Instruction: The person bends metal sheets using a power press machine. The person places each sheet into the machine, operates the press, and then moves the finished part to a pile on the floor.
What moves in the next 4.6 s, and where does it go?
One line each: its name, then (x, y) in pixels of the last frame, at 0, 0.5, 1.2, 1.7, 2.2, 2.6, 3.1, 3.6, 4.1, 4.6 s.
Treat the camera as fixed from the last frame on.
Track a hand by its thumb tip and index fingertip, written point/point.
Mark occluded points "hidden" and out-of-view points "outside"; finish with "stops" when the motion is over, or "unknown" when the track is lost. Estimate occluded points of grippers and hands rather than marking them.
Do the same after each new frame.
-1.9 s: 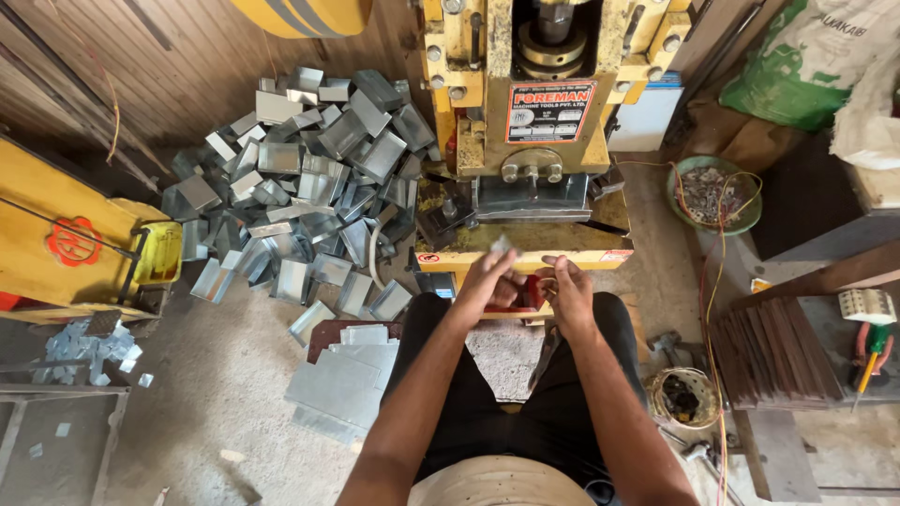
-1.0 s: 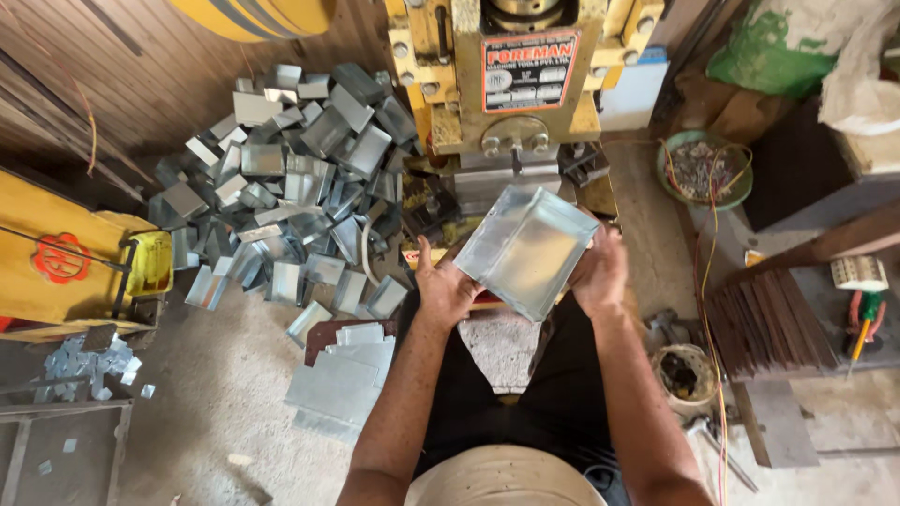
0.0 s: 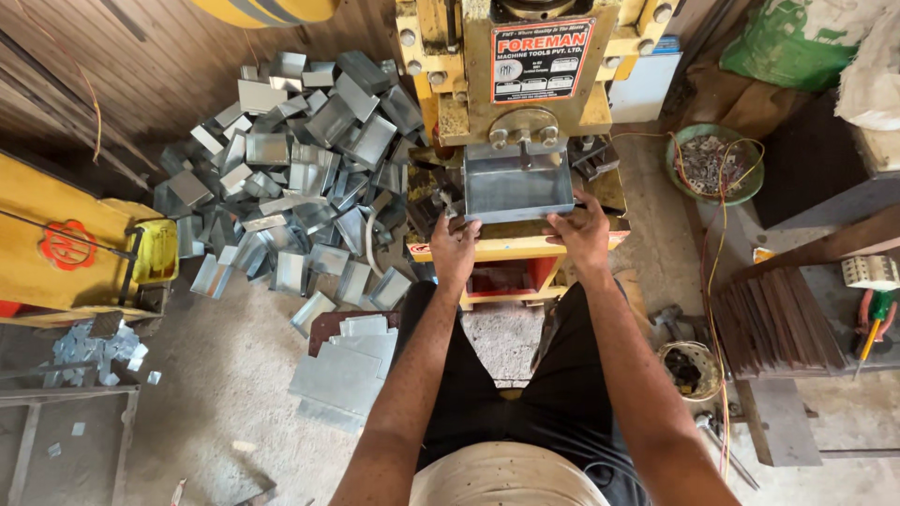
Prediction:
galvanized sheet metal piece: (517, 188) (525, 189) (531, 190) (527, 241) (384, 325) (240, 170) (249, 159) (258, 147) (268, 135) (268, 135)
galvanized sheet metal piece: (339, 378) (339, 378) (339, 378) (339, 378) (339, 378) (339, 378) (357, 385) (319, 357) (470, 273) (519, 228)
left hand: (477, 226)/(459, 213) (490, 220)/(467, 198) (504, 231)/(474, 199) (459, 261)/(470, 262) (372, 357)/(364, 355) (237, 266)/(248, 246) (343, 416)/(328, 441) (322, 358)/(306, 362) (427, 277)/(426, 274) (477, 258)/(463, 242)
right hand: (553, 220)/(572, 195) (553, 212)/(588, 179) (576, 192)/(593, 184) (577, 250)/(586, 235) (473, 320)/(465, 306) (499, 312)/(492, 315) (493, 314)/(488, 316) (499, 312)/(492, 310) (530, 321)/(535, 279) (577, 256)/(582, 235)

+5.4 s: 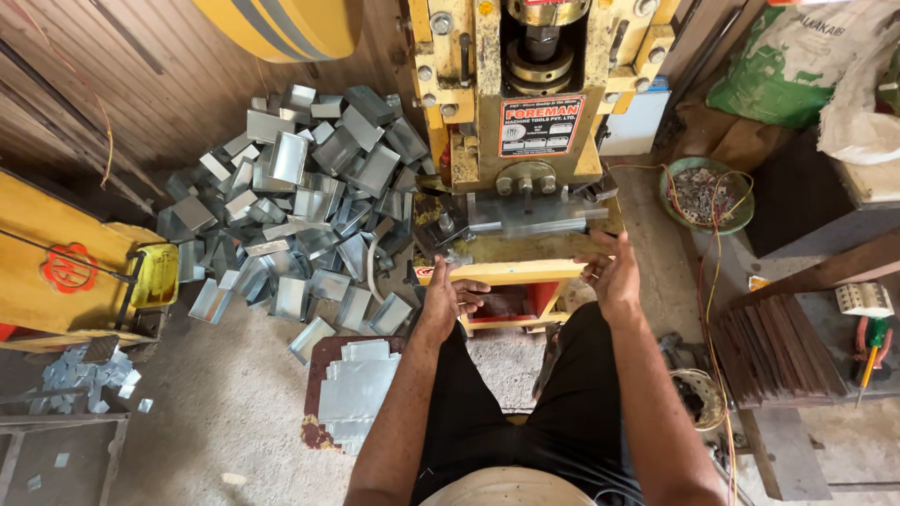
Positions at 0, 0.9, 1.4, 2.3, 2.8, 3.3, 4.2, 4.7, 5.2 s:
galvanized sheet metal piece: (526, 215) (522, 252) (522, 247) (529, 232) (522, 238) (519, 235) (535, 233) (526, 236) (521, 220)
left hand: (436, 252)/(466, 256) (479, 272)/(481, 276) (469, 276)/(474, 277) (446, 266)/(481, 262) (487, 277)/(472, 264) (482, 281)/(469, 274) (530, 257)/(543, 272) (473, 264)/(476, 258) (488, 257)/(478, 251)
right hand: (624, 232)/(592, 230) (620, 301)/(616, 285) (609, 266)/(572, 264) (602, 233)/(568, 239) (542, 287)/(531, 283) (538, 278)/(529, 284) (594, 274)/(564, 275) (561, 258)/(578, 231) (547, 248)/(569, 217)

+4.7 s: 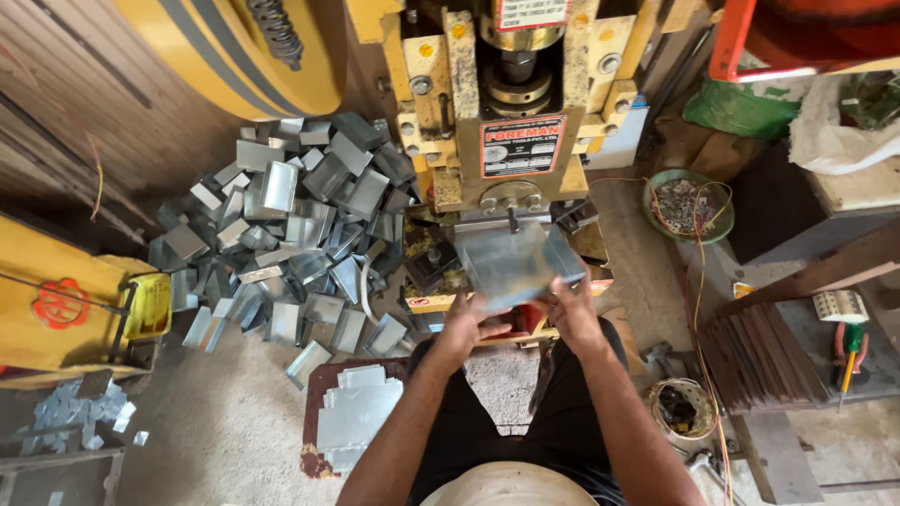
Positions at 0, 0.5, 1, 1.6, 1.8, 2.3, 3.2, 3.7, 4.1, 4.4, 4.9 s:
galvanized sheet metal piece: (517, 263) (511, 246) (517, 248) (496, 326) (426, 360) (244, 229) hidden hidden hidden (239, 189) (239, 189)
galvanized sheet metal piece: (359, 419) (359, 419) (359, 419) (359, 419) (359, 419) (359, 419) (362, 431) (355, 430) (352, 341) (484, 330) (515, 284)
left hand: (468, 292)/(471, 284) (482, 283)/(472, 277) (489, 278)/(458, 259) (454, 342)/(454, 347) (422, 384)/(407, 374) (260, 307)/(271, 290) (366, 455)/(334, 483) (339, 449)/(326, 456) (315, 363)/(311, 361) (423, 311)/(425, 301) (468, 311)/(463, 305)
right hand: (553, 283)/(568, 256) (539, 273)/(559, 241) (537, 272)/(564, 243) (552, 327)/(560, 310) (490, 360)/(484, 335) (501, 357)/(496, 359) (508, 364)/(502, 366) (515, 359)/(510, 360) (500, 366)/(497, 356) (540, 361)/(533, 347) (561, 317)/(557, 300)

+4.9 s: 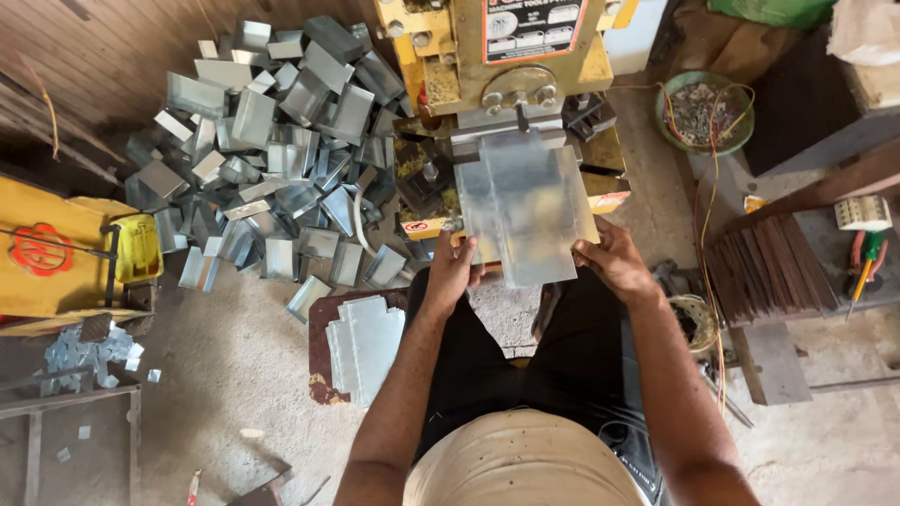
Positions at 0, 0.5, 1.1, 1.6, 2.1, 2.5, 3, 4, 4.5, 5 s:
galvanized sheet metal piece: (525, 208) (522, 189) (528, 165) (526, 180) (525, 204) (515, 187) (519, 181) (521, 173) (521, 174) (515, 158)
left hand: (472, 240)/(466, 233) (461, 226)/(458, 220) (437, 222)/(453, 219) (470, 245)/(493, 222) (480, 228)/(472, 216) (467, 220)/(467, 219) (449, 212)/(474, 216) (478, 214)/(467, 209) (499, 239)/(501, 242) (509, 170)/(523, 179)
right hand: (575, 242)/(570, 224) (570, 223)/(587, 201) (627, 181)/(596, 186) (552, 243)/(540, 231) (597, 223)/(583, 221) (609, 189)/(566, 196) (631, 180)/(571, 194) (540, 213)/(524, 226) (539, 217)/(535, 217) (564, 211)/(545, 214)

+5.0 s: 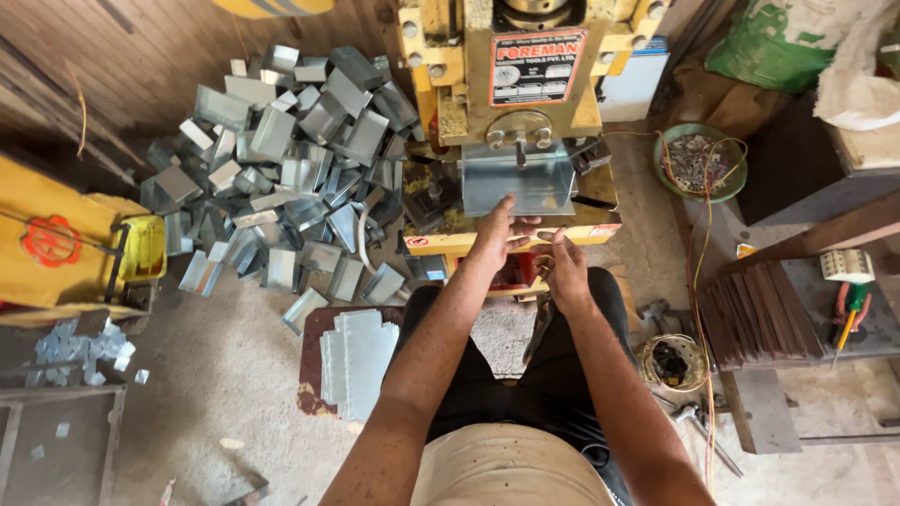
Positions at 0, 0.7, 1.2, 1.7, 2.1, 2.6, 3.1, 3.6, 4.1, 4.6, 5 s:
galvanized sheet metal piece: (517, 184) (527, 225) (517, 184) (524, 181) (516, 227) (385, 305) (228, 197) hidden hidden hidden hidden
left hand: (511, 195)/(524, 204) (433, 228)/(473, 230) (484, 219)/(476, 212) (499, 215)/(457, 186) (486, 257)/(457, 227) (381, 334)/(369, 322) (268, 263)/(285, 252) (339, 391)/(309, 403) (360, 414)/(348, 428) (361, 404)/(351, 438) (329, 421)/(308, 440)
right hand: (562, 236)/(544, 239) (573, 221)/(572, 211) (541, 215)/(569, 187) (545, 209)/(581, 182) (588, 218)/(564, 218) (441, 302)/(436, 284) (499, 304)/(493, 302) (492, 315)/(485, 314) stops

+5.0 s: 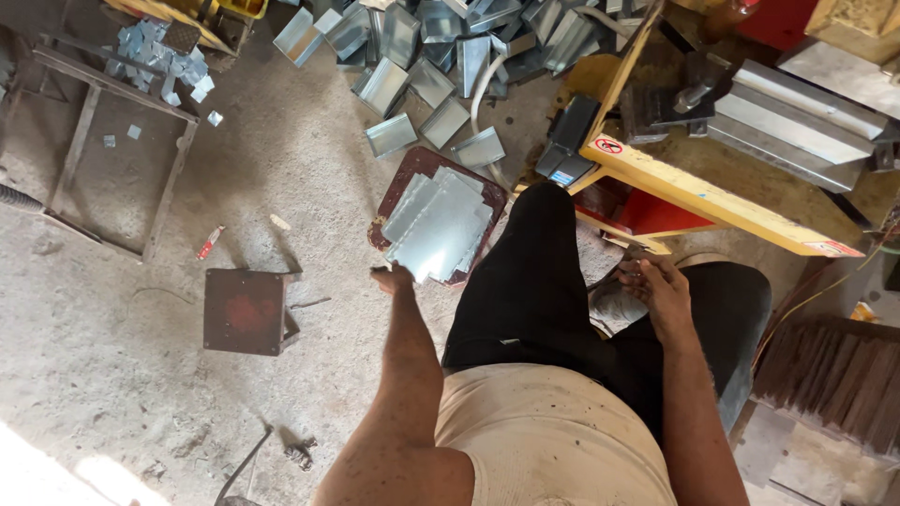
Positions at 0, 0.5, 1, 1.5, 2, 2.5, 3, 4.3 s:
galvanized sheet metal piece: (440, 228) (453, 219) (455, 221) (435, 199) (692, 186) (757, 189) (754, 186) (773, 203)
left hand: (396, 255)/(369, 260) (433, 269)/(406, 223) (442, 278)/(422, 238) (421, 240)/(420, 224) (623, 248)/(625, 246) (673, 192)/(658, 165) (667, 171)/(668, 174) (698, 199)/(663, 181)
right hand: (646, 262)/(636, 257) (640, 263)/(635, 257) (650, 262)/(642, 254) (659, 260)/(648, 251) (744, 289)/(749, 256) (798, 265)/(807, 246) (818, 250)/(804, 237) (846, 305)/(837, 295)

